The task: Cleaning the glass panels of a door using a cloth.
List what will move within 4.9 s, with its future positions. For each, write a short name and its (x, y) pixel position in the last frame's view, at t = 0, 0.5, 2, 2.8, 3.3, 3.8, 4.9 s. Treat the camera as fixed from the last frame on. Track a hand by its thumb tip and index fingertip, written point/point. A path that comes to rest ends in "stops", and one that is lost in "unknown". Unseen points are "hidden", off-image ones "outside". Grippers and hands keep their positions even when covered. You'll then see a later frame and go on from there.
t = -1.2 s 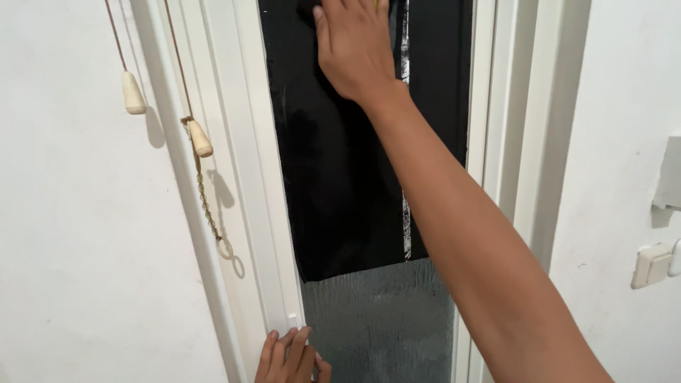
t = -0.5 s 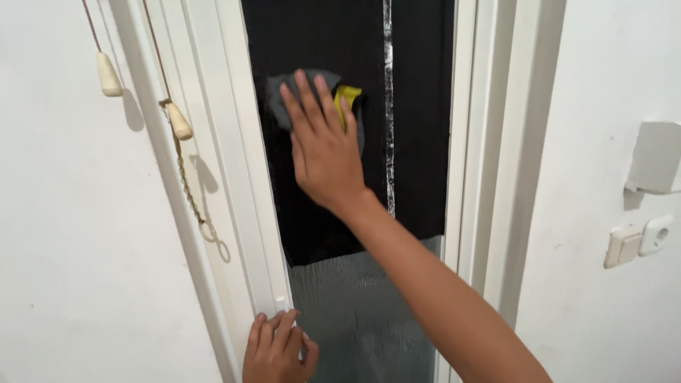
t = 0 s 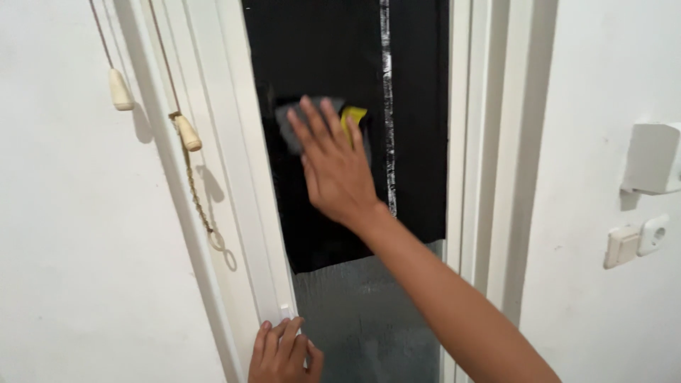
grey and yellow cleaning cloth: (322, 130) (328, 4) outside (366, 208) (372, 3) (367, 42) (373, 30)
right hand: (306, 159)/(292, 111) (297, 4)/outside (322, 6)/outside (351, 225)/(345, 187) (350, 28)/outside (363, 74)/(341, 21) (367, 65)/(349, 16)

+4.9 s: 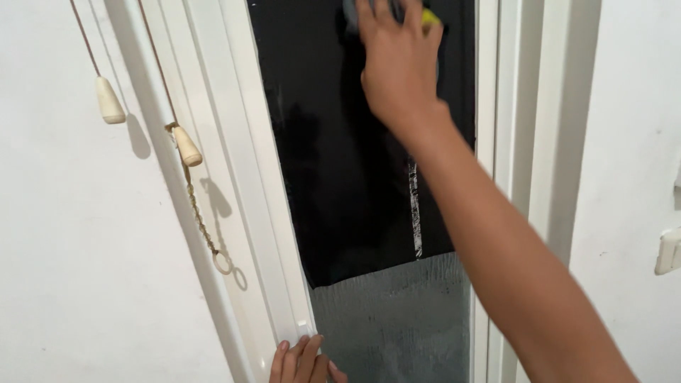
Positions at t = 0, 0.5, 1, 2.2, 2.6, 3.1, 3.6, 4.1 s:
grey and yellow cleaning cloth: (392, 15) (413, 29) (435, 44) (437, 273) (389, 310) outside (465, 303) (349, 324)
left hand: (326, 366)/(322, 363) (325, 368)/(320, 367) (321, 370)/(320, 361) (318, 368)/(317, 358) (323, 373)/(318, 359) (326, 373)/(324, 355) (324, 377)/(321, 358) outside/(320, 355)

